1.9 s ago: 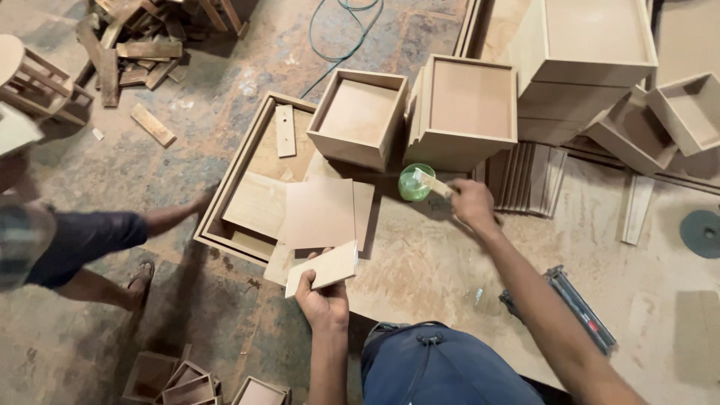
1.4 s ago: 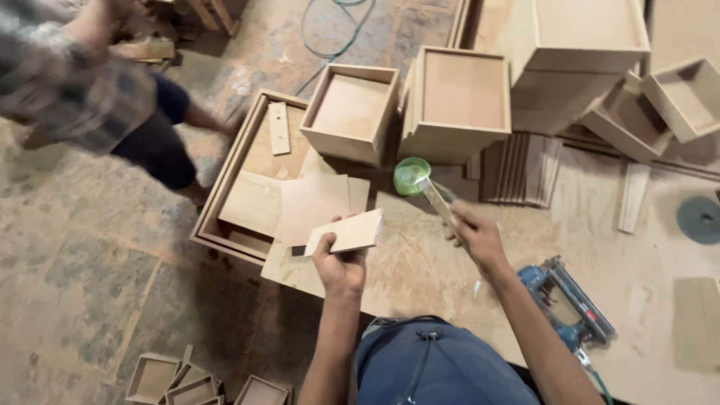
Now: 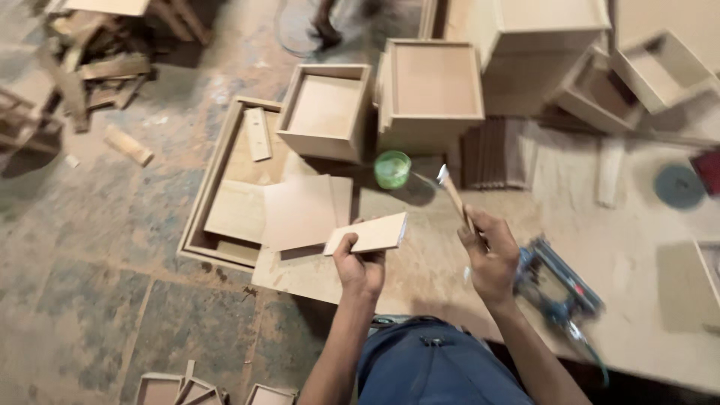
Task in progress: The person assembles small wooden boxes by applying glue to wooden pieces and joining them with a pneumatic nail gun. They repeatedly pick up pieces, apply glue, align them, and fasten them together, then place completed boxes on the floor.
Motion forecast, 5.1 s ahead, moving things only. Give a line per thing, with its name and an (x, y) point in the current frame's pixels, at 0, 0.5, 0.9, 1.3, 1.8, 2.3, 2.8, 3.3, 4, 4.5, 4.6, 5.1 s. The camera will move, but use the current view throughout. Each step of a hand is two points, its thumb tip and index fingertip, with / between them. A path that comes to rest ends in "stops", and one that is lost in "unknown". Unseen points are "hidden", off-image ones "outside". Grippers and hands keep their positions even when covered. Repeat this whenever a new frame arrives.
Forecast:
wooden glue spreader stick: (459, 205) (596, 269) (646, 306) (651, 355) (639, 306) (551, 283) (531, 216) (478, 222) (431, 188) (420, 185) stops
grooved wooden slat: (367, 234) (437, 242) stops
grooved wooden slat: (453, 152) (453, 152) (453, 152) (453, 152) (453, 152) (449, 149) (450, 205) (383, 297) (406, 276) (575, 260) (596, 263) (673, 255)
left hand: (356, 235)/(359, 220) (447, 245)/(447, 230) (470, 236)/(473, 222) (526, 186)/(527, 172) (499, 207)/(493, 185) (457, 160)/(433, 151) (450, 225)/(442, 208) (398, 330)/(392, 326) (402, 313)/(402, 305) (545, 284)/(546, 284) (566, 271)/(571, 276) (617, 277)/(620, 270)
right hand: (461, 229)/(470, 209) (581, 291)/(589, 275) (636, 312)/(627, 299) (643, 363)/(624, 356) (634, 312)/(615, 305) (551, 291)/(544, 296) (537, 219)/(532, 208) (490, 224)/(485, 213) (460, 208)/(449, 204) (585, 265)/(581, 260) (617, 267)/(613, 265) (691, 255)/(688, 248)

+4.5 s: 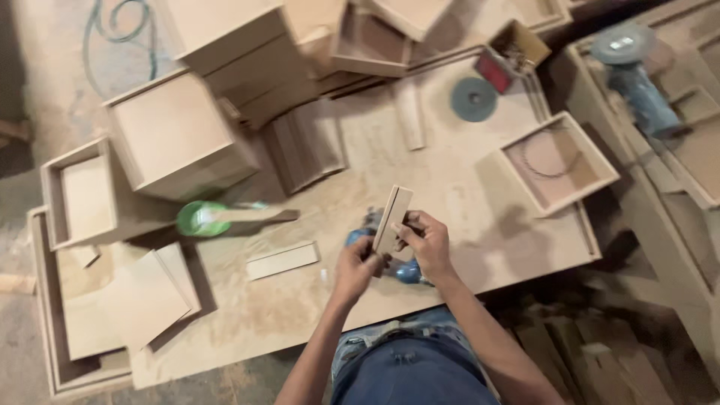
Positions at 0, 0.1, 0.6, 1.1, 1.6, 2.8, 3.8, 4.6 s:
wooden glue spreader stick: (234, 215) (234, 215) (234, 215) (234, 215) (234, 215) (223, 203) (265, 221) (223, 318)
grooved wooden slat: (391, 222) (410, 215) (463, 178) (448, 201) (368, 240) (177, 364) (178, 348) (178, 336)
left hand: (383, 253)/(384, 252) (392, 234)/(399, 235) (429, 221)/(431, 211) (408, 244)/(403, 229) (352, 285)/(356, 293) (204, 343)/(177, 336) (198, 337)/(174, 328) (193, 343)/(175, 326)
right hand: (398, 225)/(396, 219) (427, 210)/(426, 208) (476, 171)/(475, 164) (461, 198)/(445, 165) (376, 222)/(375, 212) (256, 199)/(229, 194) (271, 219)/(273, 212) (265, 322)/(238, 313)

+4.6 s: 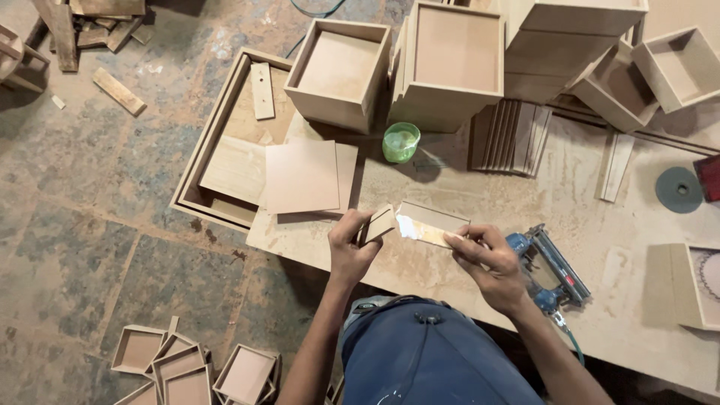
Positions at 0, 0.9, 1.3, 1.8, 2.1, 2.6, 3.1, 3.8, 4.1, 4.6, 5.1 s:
wooden glue spreader stick: (433, 234) (425, 250) (426, 252) (430, 256) (421, 257) (415, 252) (438, 168) (429, 164) stops
grooved wooden slat: (378, 224) (378, 246) (381, 243) (350, 227) (356, 234) (359, 234) (339, 257) (417, 259) (425, 268) stops
left hand: (376, 238)/(375, 215) (380, 259)/(381, 234) (381, 250)/(381, 234) (330, 218)/(342, 212) (340, 225)/(349, 219) (343, 227)/(351, 223) (336, 252)/(340, 244) (414, 273)/(421, 250) (426, 275)/(438, 257) (379, 257)/(378, 242) (277, 222)/(272, 221)
right hand: (457, 260)/(447, 237) (457, 273)/(446, 255) (462, 273)/(449, 256) (449, 280)/(442, 261) (438, 281)/(433, 263) (430, 279)/(424, 261) (446, 187)/(452, 168) (481, 237)/(487, 222) (487, 272)/(488, 260) (461, 254)/(462, 245) (339, 211)/(343, 198)

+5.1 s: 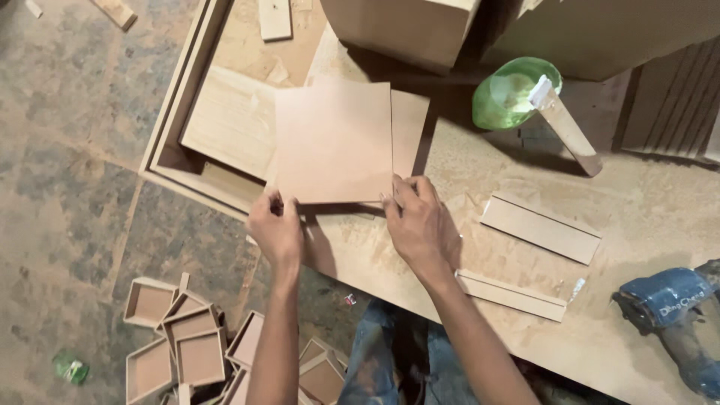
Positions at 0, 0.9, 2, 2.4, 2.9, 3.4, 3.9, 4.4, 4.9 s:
thin square wooden panel: (334, 143) (507, 251) (569, 234) (566, 237) (567, 237) (569, 232) (569, 231) (574, 237) (560, 220)
left hand: (291, 199)/(284, 195) (406, 234)/(402, 228) (487, 220)/(491, 204) (488, 212)/(494, 202) (489, 209)/(492, 198) (483, 204)/(492, 195) (481, 202)/(490, 189) (487, 199)/(491, 196) (461, 199)/(481, 179)
right hand: (385, 195)/(393, 175) (530, 277)/(544, 266) (609, 262)/(612, 247) (608, 265)/(606, 250) (609, 269)/(612, 255) (611, 272)/(607, 256) (610, 270)/(605, 257) (603, 268)/(604, 263) (606, 269)/(608, 250)

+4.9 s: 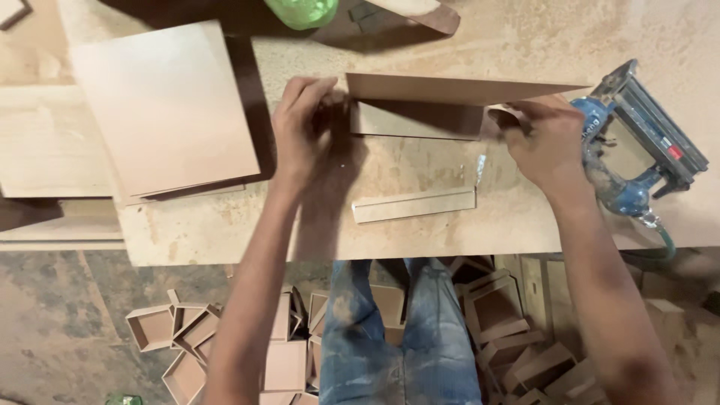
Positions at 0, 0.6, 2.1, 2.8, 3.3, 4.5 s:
grooved wooden slat: (414, 205) (408, 203) (430, 98) (430, 95) (432, 97) (439, 91)
left hand: (330, 116)/(335, 84) (374, 272)/(380, 263) (426, 131)/(477, 69) (427, 135)/(488, 66) (430, 133)/(490, 65) (442, 117)/(484, 57)
right hand: (513, 122)/(509, 100) (429, 219)/(431, 190) (481, 124)/(498, 89) (477, 127)/(493, 95) (482, 131)/(493, 93) (492, 123)/(501, 87)

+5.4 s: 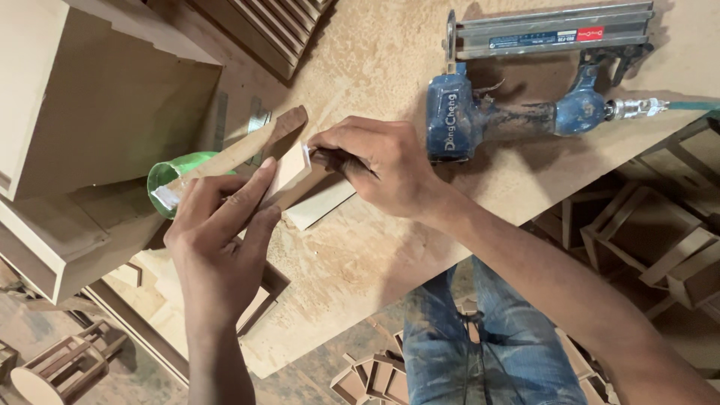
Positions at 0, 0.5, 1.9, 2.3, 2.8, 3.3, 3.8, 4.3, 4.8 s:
grooved wooden slat: (264, 197) (258, 200) (285, 174) (267, 191) (228, 223) stops
thin square wooden panel: (309, 183) (305, 197) (137, 394) stops
grooved wooden slat: hidden hidden hidden hidden outside outside outside (320, 181) (467, 140)
blue pneumatic nail gun: (531, 88) (531, 88) outside outside stops
left hand: (277, 213)/(268, 163) (290, 204)/(276, 163) (309, 177)/(276, 114) (303, 196)/(252, 138) (293, 311)/(237, 302) (307, 245)/(251, 216) (351, 6)/outside (283, 224)/(205, 170) (481, 145)/(448, 98)
right hand: (338, 154)/(316, 141) (343, 156)/(318, 138) (548, 33)/outside (346, 47)/(327, 1) (265, 52)/(261, 37) (411, 11)/(409, 10) (540, 34)/(507, 38) (482, 213)/(444, 168) (489, 180)/(439, 139)

